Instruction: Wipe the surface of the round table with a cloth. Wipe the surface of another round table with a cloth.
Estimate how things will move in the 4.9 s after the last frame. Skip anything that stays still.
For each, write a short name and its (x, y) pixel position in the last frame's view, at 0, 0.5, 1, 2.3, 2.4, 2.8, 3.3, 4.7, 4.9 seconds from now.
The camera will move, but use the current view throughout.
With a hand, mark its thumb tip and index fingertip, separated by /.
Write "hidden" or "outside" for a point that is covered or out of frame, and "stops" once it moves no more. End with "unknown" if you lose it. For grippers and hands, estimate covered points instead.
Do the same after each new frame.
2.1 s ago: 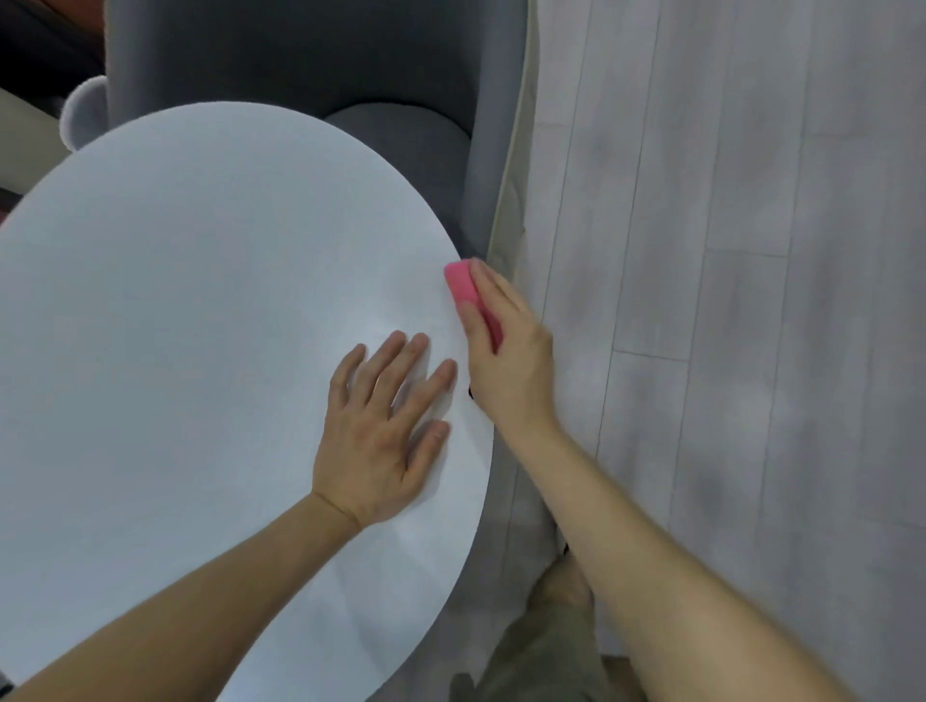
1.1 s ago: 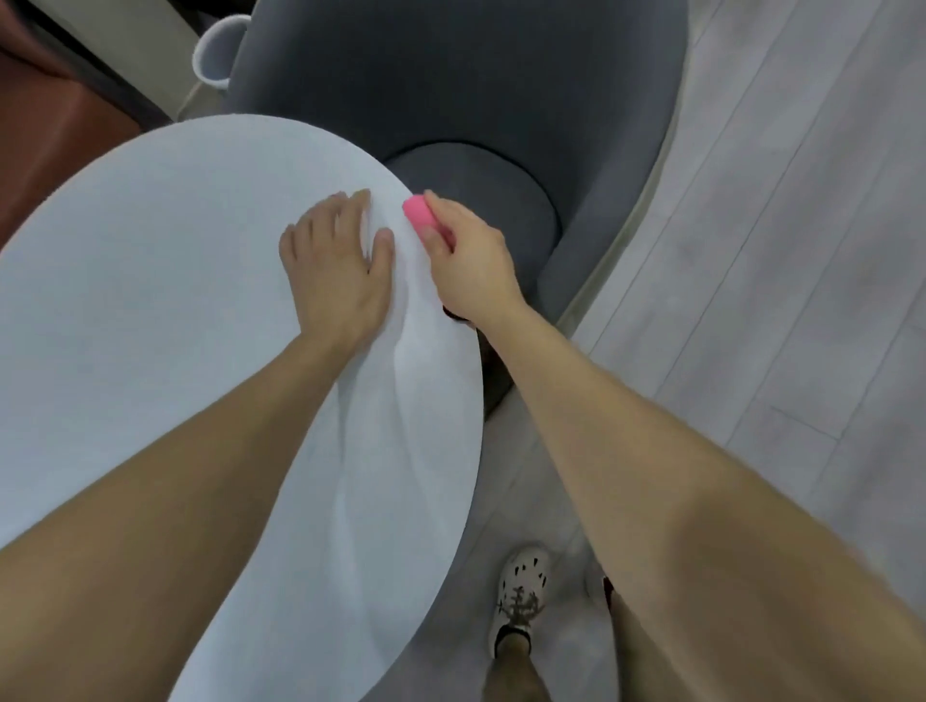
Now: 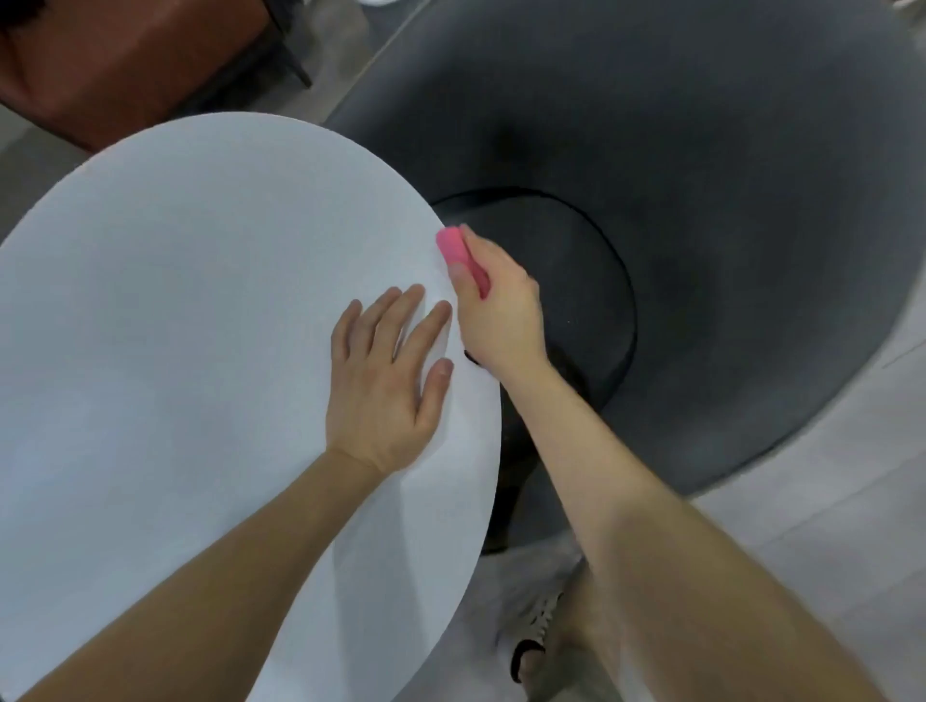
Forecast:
pink cloth with black trim: (464, 265) (456, 260) (435, 229) (302, 147) (341, 161) (449, 256) (595, 347) hidden hidden
left hand: (440, 350)/(433, 300) (425, 343)/(422, 296) (380, 284)/(266, 179) (376, 286)/(259, 182) (375, 285)/(259, 180) (380, 285)/(269, 182) (500, 350)/(530, 296) unknown
right hand: (453, 250)/(459, 218) (442, 256)/(444, 216) (419, 227)/(418, 187) (311, 147)/(296, 129) (347, 162)/(338, 138) (444, 260)/(448, 213) (573, 336)/(568, 264) unknown

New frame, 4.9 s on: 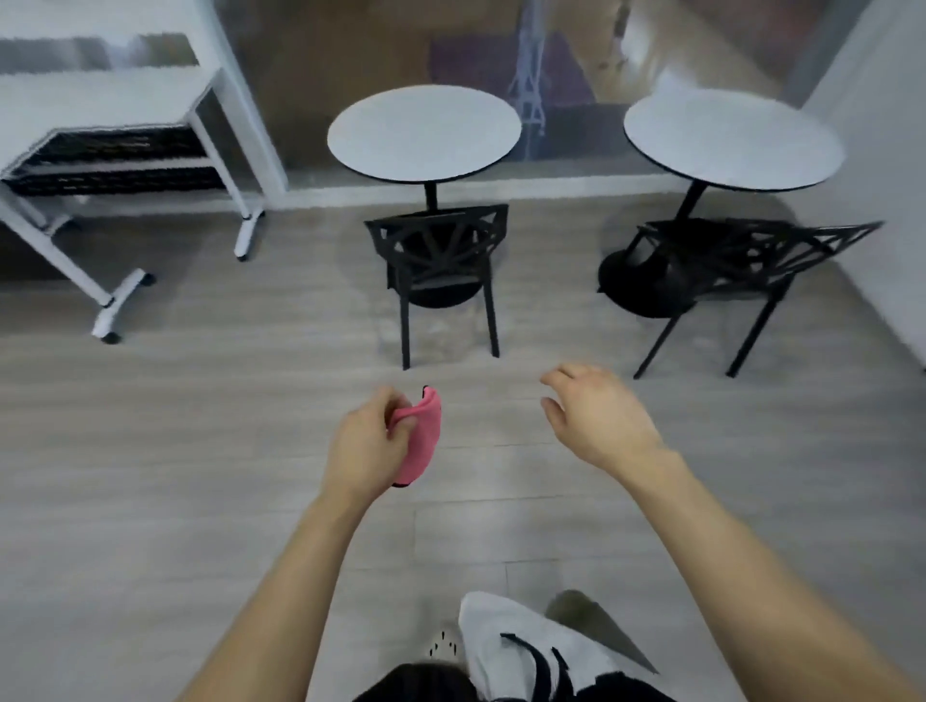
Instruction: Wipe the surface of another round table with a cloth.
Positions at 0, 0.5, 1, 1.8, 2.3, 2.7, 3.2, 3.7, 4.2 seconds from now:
pink cloth with black trim: (418, 437) (535, 254) (562, 171) (564, 96) (498, 130) (501, 142) (496, 132) (455, 99) (493, 113)
left hand: (406, 422)/(405, 418) (526, 240)/(527, 234) (556, 158)/(557, 152) (555, 82)/(559, 75) (487, 124)/(482, 126) (485, 152)/(480, 158) (520, 142)/(512, 149) (511, 120)/(501, 129) (517, 128)/(501, 133)
right hand: (549, 400)/(553, 387) (635, 251)/(637, 253) (632, 168)/(637, 167) (566, 90)/(562, 91) (502, 117)/(497, 120) (494, 140)/(475, 141) (506, 131)/(493, 137) (462, 97)/(442, 100) (506, 112)/(488, 117)

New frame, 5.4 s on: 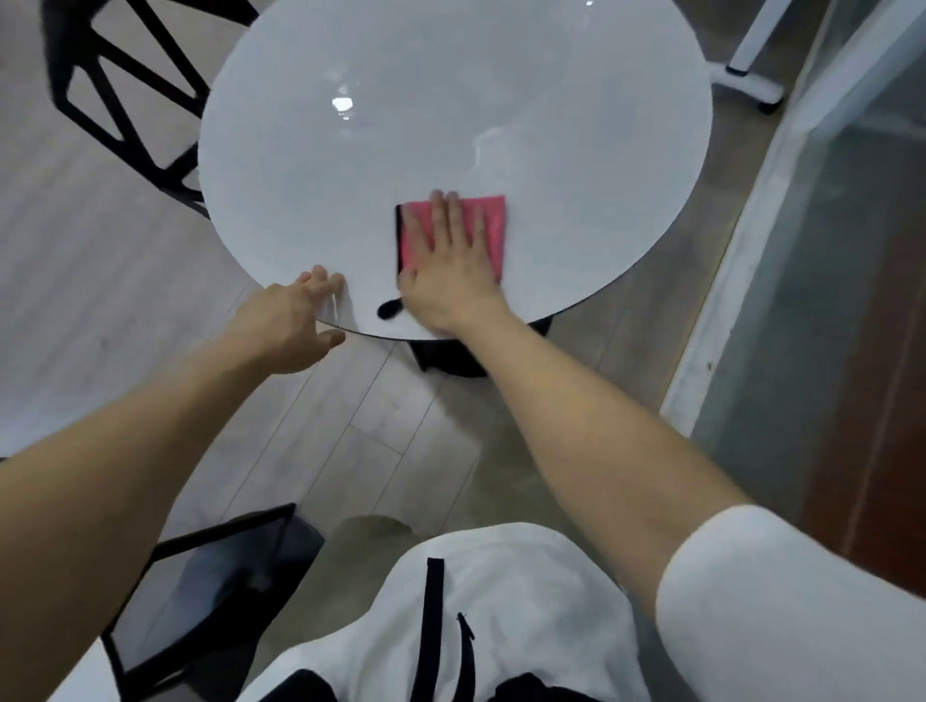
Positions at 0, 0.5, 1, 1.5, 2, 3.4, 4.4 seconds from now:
pink cloth with black trim: (451, 240) (528, 222) (616, 169) (545, 176) (406, 237) (405, 273) (499, 204)
left hand: (340, 333)/(340, 276) (322, 326)/(335, 278) (318, 326)/(332, 286) (318, 330)/(333, 296) (313, 335)/(332, 290) (242, 359)/(250, 328) (369, 278)/(366, 258)
right hand: (412, 261)/(425, 204) (471, 227)/(496, 189) (568, 159)/(600, 117) (529, 200)/(511, 166) (360, 261)/(357, 239) (366, 286)/(380, 240) (451, 213)/(480, 164)

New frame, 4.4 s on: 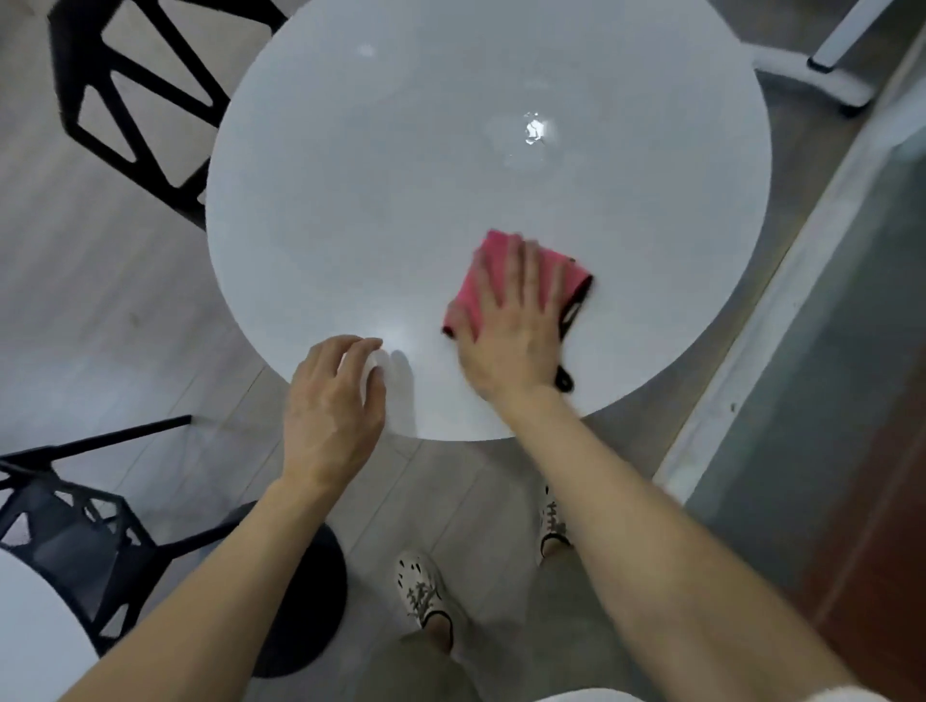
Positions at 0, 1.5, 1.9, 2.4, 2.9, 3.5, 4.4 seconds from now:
pink cloth with black trim: (515, 292) (724, 129) (636, 292) (411, 335) (546, 216) (599, 184) (590, 70)
left hand: (371, 367)/(370, 344) (509, 366)/(507, 247) (519, 365)/(513, 248) (368, 378)/(328, 298) (464, 342)/(452, 263) (522, 349)/(526, 269) (522, 330)/(526, 252)
right hand: (462, 301)/(499, 244) (681, 146)/(683, 93) (611, 330)/(585, 276) (377, 364)/(363, 312) (508, 235)/(513, 183) (600, 224)/(555, 196) (555, 97)/(544, 55)

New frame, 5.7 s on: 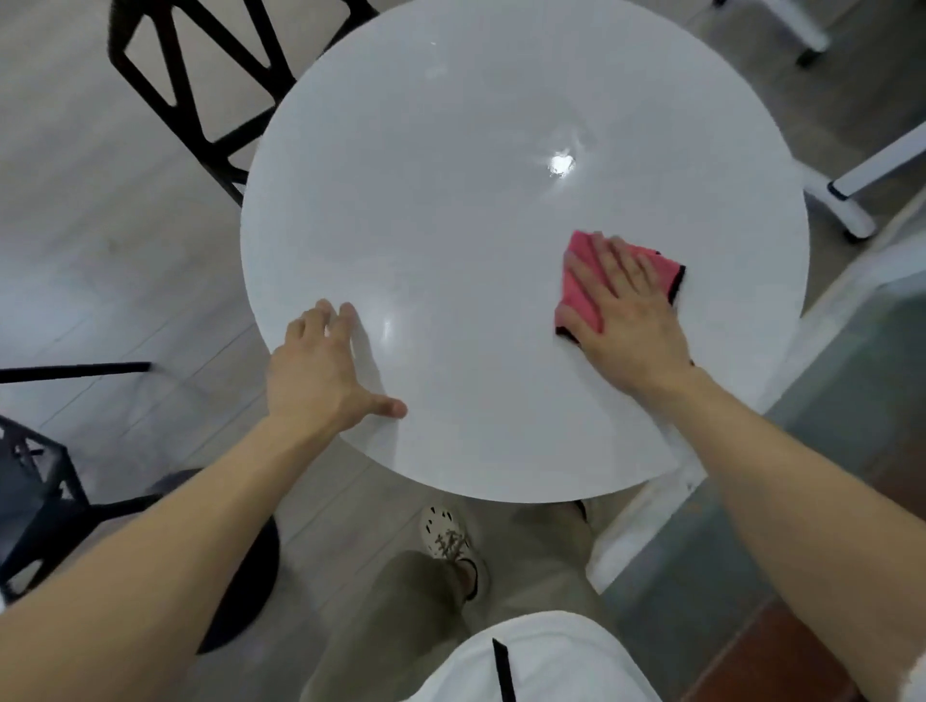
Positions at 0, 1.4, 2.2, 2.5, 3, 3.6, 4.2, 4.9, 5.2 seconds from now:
pink cloth with black trim: (618, 287) (324, 292) (290, 171) (286, 215) (344, 119) (411, 32) (379, 39) (315, 129) (342, 315)
left hand: (419, 407)/(349, 302) (259, 392)/(264, 393) (303, 427)/(293, 394) (300, 424)/(290, 393) (277, 339)/(254, 319) (297, 283)/(249, 207) (299, 280)/(252, 200) (231, 355)/(218, 385) (255, 360)/(261, 336)
right hand: (565, 304)/(579, 247) (286, 327)/(266, 278) (256, 213)/(231, 176) (288, 260)/(237, 237) (311, 162)/(292, 110) (373, 55)/(374, 6) (340, 54)/(342, 11) (277, 154)/(265, 107) (338, 362)/(290, 331)

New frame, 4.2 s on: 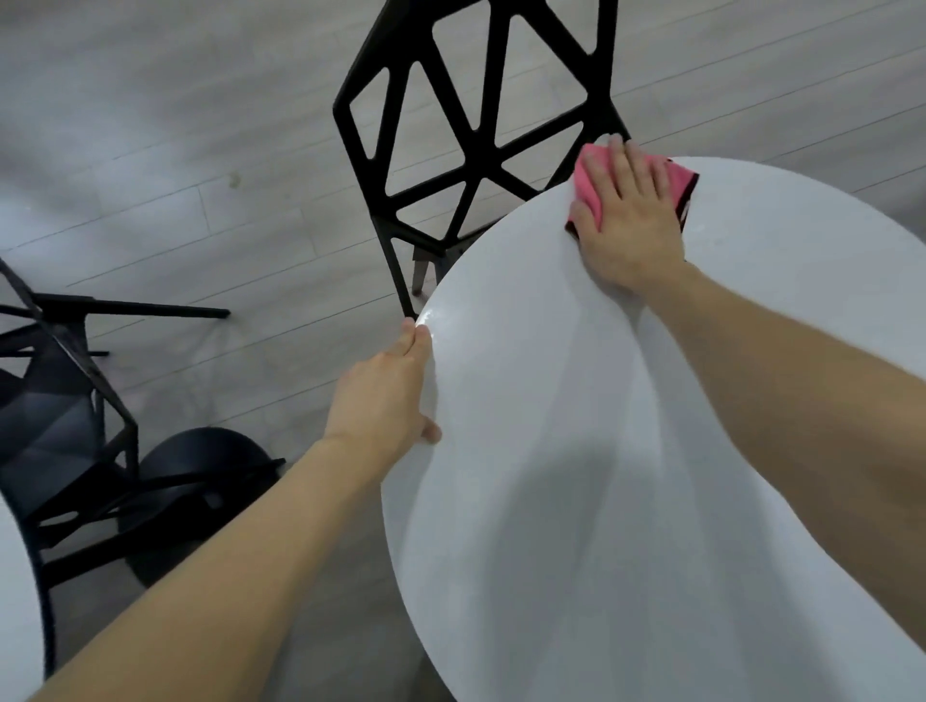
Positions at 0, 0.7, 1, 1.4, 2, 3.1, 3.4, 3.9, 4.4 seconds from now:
pink cloth with black trim: (631, 192) (522, 274) (474, 506) (541, 423) (724, 488) (827, 633) outside outside (916, 432)
left hand: (438, 425)/(424, 319) (345, 497)/(325, 540) (369, 518)/(382, 486) (431, 526)/(454, 487) (536, 529)/(541, 493) (568, 544)/(551, 483) (670, 569)/(610, 411) (643, 528)/(605, 363) (643, 530)/(609, 364)
right hand: (582, 195)/(602, 141) (472, 289)/(480, 227) (452, 559)/(416, 505) (496, 452)/(499, 386) (675, 474)/(729, 430) (774, 618)/(811, 561) (900, 484)/outside (919, 419)/outside (858, 428)/(883, 373)

